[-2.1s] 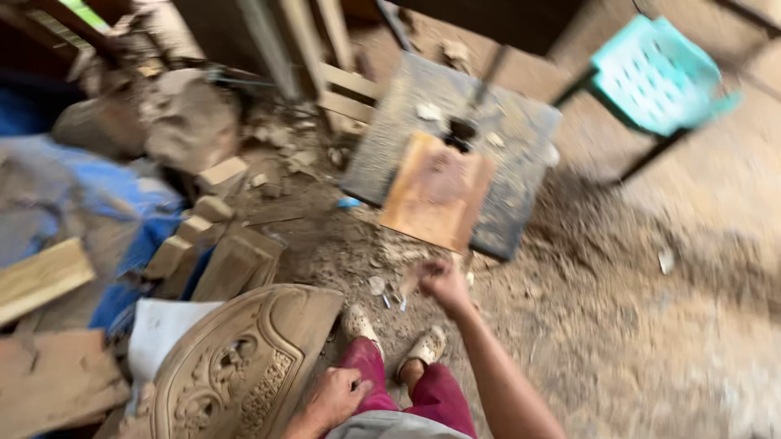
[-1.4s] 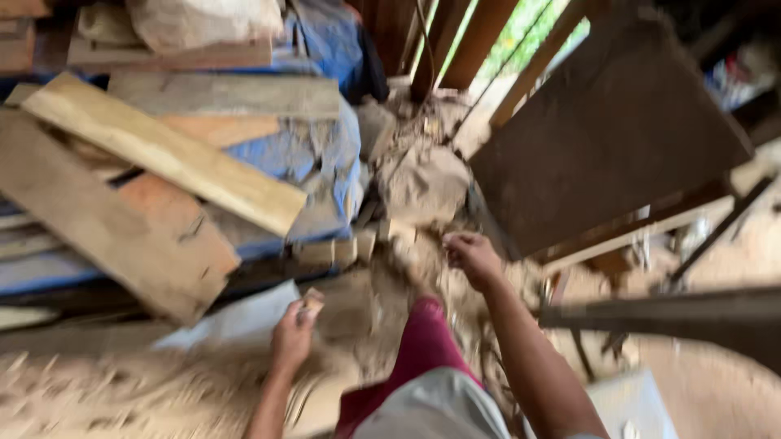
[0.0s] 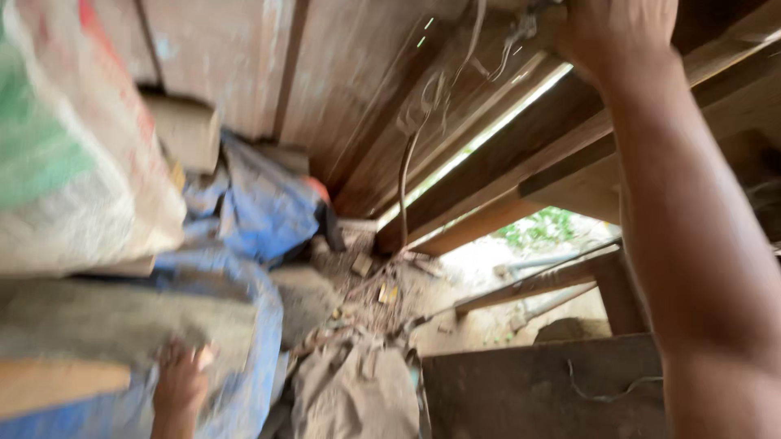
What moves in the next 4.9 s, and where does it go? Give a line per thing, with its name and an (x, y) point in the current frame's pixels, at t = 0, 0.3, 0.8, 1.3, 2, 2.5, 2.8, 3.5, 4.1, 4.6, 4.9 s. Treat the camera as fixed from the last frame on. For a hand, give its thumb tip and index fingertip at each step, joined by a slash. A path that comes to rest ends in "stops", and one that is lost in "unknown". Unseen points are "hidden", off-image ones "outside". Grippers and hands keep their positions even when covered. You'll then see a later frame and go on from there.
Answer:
small wooden block: (201, 356) (183, 373) outside outside outside outside outside outside outside outside outside
left hand: (201, 364)/(212, 343) (182, 375)/(173, 362) outside outside outside outside outside outside outside outside outside
right hand: (584, 14)/(590, 9) (392, 347)/(410, 339) outside outside outside outside outside outside outside outside outside

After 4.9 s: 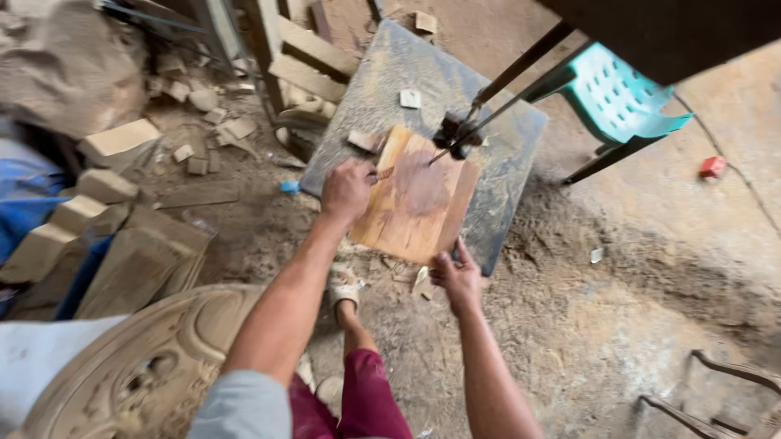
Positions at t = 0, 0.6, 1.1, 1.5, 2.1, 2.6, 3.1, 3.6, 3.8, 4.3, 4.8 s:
thin reddish wooden shim: (382, 174) (539, 436) outside outside outside outside outside outside outside outside outside
left hand: (375, 174)/(372, 177) (518, 433)/(518, 425) outside outside outside outside outside outside outside outside outside
right hand: (442, 252)/(460, 234) (529, 438)/(520, 424) outside outside outside outside outside outside outside outside outside

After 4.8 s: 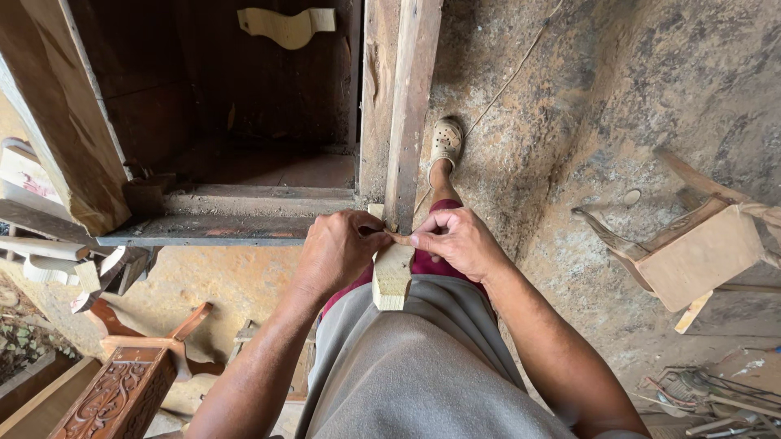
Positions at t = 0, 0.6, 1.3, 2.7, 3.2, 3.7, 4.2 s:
thin reddish wooden shim: (400, 239) (404, 240) (396, 244) (393, 246) (396, 245) (383, 249) hidden
left hand: (385, 236)/(380, 228) (395, 236)/(383, 230) (384, 248)/(371, 235) (383, 241)/(367, 232) (393, 239)/(376, 231) (377, 245)/(368, 230) (364, 236)/(358, 234)
right hand: (413, 240)/(417, 244) (414, 241)/(412, 245) (422, 248)/(416, 244) (406, 239)/(413, 242) (430, 250)/(428, 241) (453, 239)/(450, 232) (447, 248)/(442, 241)

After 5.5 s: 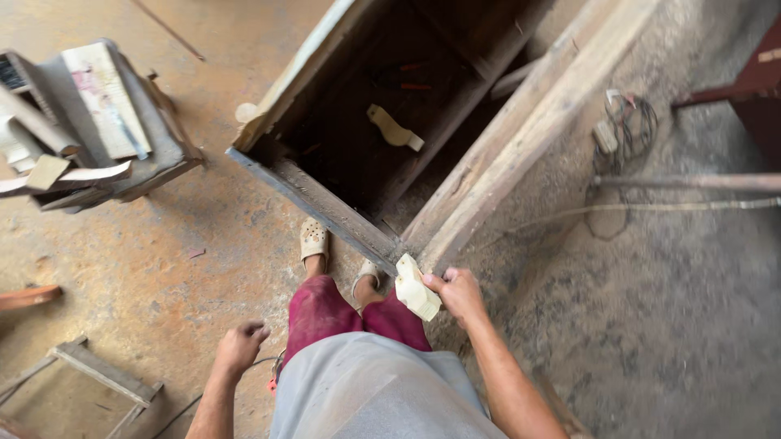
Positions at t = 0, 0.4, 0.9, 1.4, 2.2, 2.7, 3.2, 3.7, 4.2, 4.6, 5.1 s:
left hand: (274, 324)/(266, 320) (259, 360)/(254, 359) (230, 365)/(229, 362) outside outside unknown
right hand: (428, 277)/(438, 290) (443, 259)/(441, 272) (426, 245)/(421, 253) (307, 266)/(317, 263) outside (166, 435)/(157, 428) (175, 432)/(174, 421) outside outside outside outside

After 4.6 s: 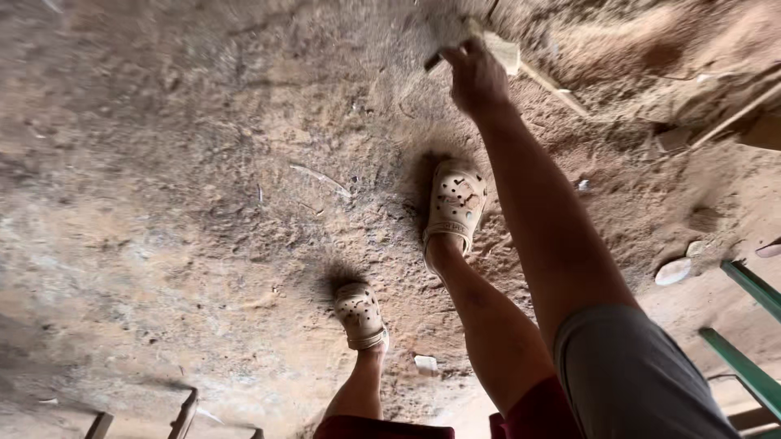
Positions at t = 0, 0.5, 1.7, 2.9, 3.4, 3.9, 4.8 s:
thin pale wood sliver: (433, 61) (453, 80) hidden hidden outside outside outside
left hand: (260, 389)/(257, 385) (334, 246)/(329, 231) (257, 358)/(258, 344) outside outside outside outside
right hand: (465, 68)/(442, 61) (458, 115)/(448, 130) (534, 100)/(528, 107) outside outside outside outside

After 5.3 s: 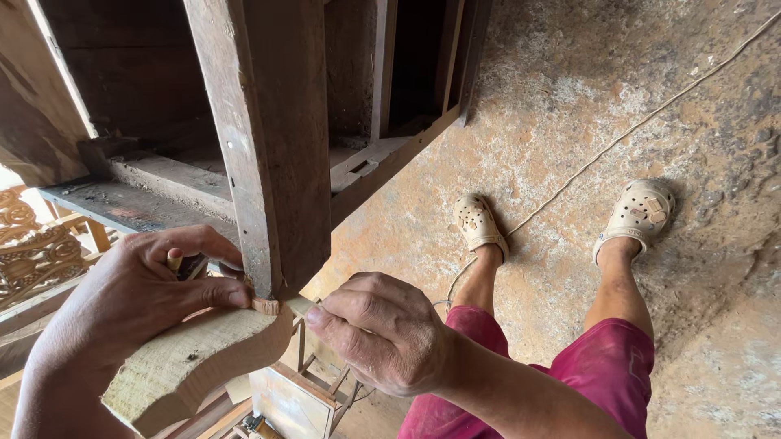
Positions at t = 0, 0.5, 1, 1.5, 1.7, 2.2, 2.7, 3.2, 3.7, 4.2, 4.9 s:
thin reddish wooden shim: (265, 305) (263, 311) (257, 302) (250, 283) (252, 280) (260, 307) (262, 302) (262, 301) (268, 303) (273, 303) (266, 302)
yellow and black pencil: (176, 261) (171, 268) (170, 277) (173, 258) (173, 251) (175, 261) (193, 264) (196, 273) (177, 291) (189, 278) hidden
thin pale wood sliver: (300, 306) (291, 303) (282, 300) (283, 297) (279, 294) hidden hidden hidden hidden hidden hidden
left hand: (249, 289)/(239, 275) (244, 300)/(242, 280) (233, 305)/(227, 290) (236, 284)/(232, 273) (240, 276)/(234, 266) (238, 299)/(239, 291) (252, 301)/(246, 284) (242, 292)/(250, 285) (243, 295)/(250, 284) (242, 283)/(253, 276) (241, 278)/(251, 269)
right hand: (322, 328)/(313, 309) (293, 313)/(291, 305) (299, 313)/(299, 295) (303, 311)/(306, 302) (300, 300)/(310, 294) (311, 299)/(312, 289) (272, 327)/(274, 303) (274, 319)/(292, 313) (293, 307)/(305, 312) (306, 305)/(310, 317) (290, 313)/(307, 320)

